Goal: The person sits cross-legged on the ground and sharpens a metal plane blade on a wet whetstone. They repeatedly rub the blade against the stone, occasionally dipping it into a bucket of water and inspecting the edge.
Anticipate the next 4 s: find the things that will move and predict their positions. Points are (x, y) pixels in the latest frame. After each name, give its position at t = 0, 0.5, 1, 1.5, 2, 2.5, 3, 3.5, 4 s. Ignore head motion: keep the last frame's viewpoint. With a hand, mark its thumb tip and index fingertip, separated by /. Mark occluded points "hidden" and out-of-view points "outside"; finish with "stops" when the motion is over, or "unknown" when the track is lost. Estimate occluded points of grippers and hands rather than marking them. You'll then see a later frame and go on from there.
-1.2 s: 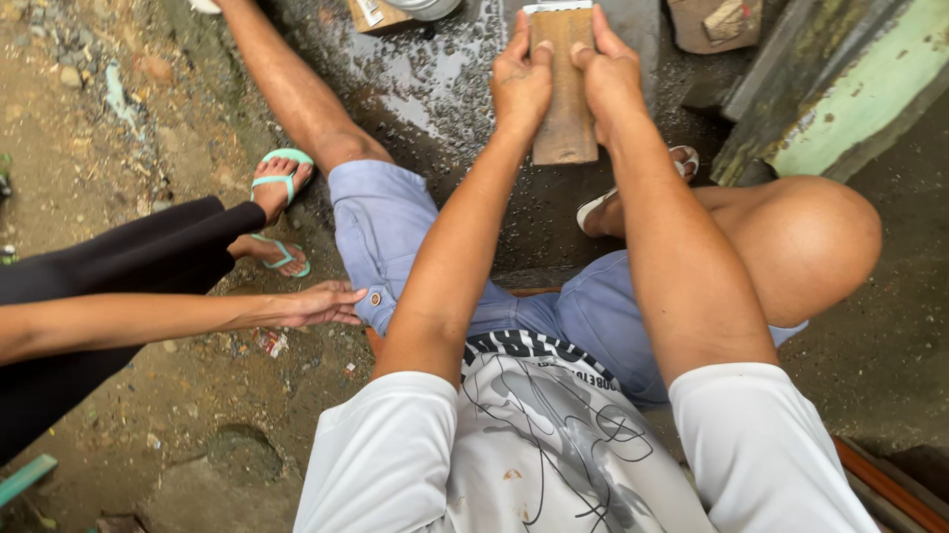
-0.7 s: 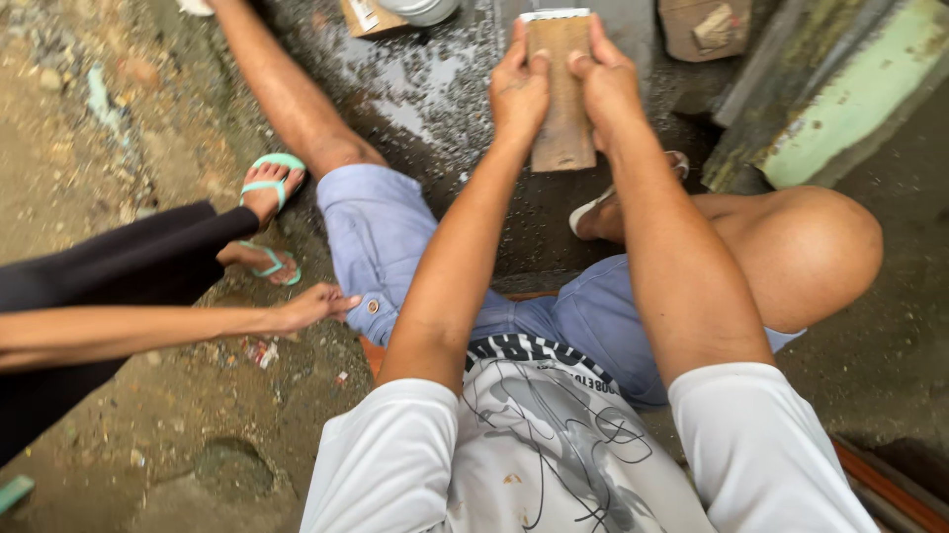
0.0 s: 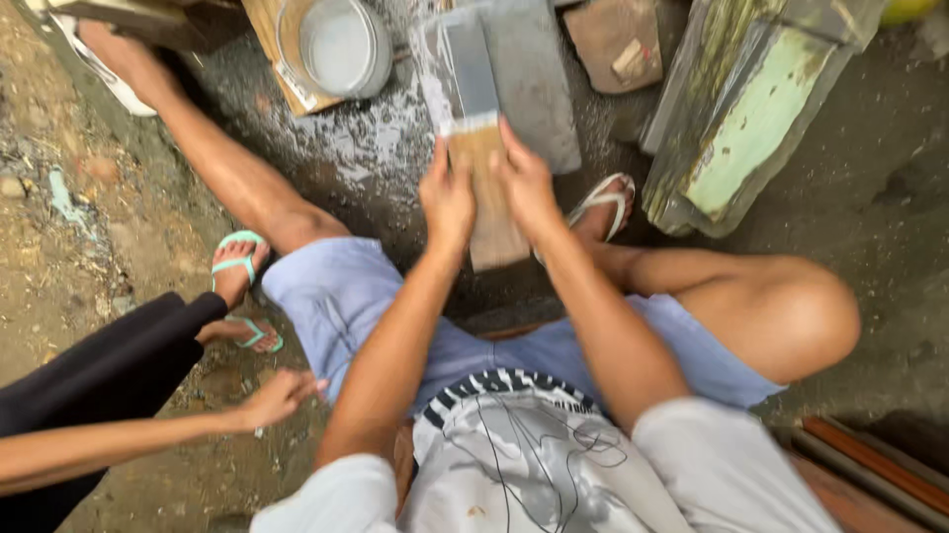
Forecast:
plane blade in wooden holder: (486, 191) (484, 208) (484, 107) (499, 173) (499, 179) (498, 120) (499, 182) (507, 152) (501, 168)
left hand: (463, 139)/(439, 113) (463, 154)/(442, 122) (453, 118)/(446, 106) (473, 123)/(455, 100) (479, 144)/(460, 125) (466, 122)/(463, 98) (473, 130)/(454, 117) (473, 105)/(462, 89) (480, 114)/(468, 106)
right hand: (493, 148)/(504, 114) (492, 147)/(501, 114) (492, 145)/(493, 110) (507, 128)/(512, 96) (517, 148)/(516, 119) (503, 142)/(512, 112) (508, 129)/(515, 100) (509, 120)/(508, 94) (528, 163)/(534, 134)

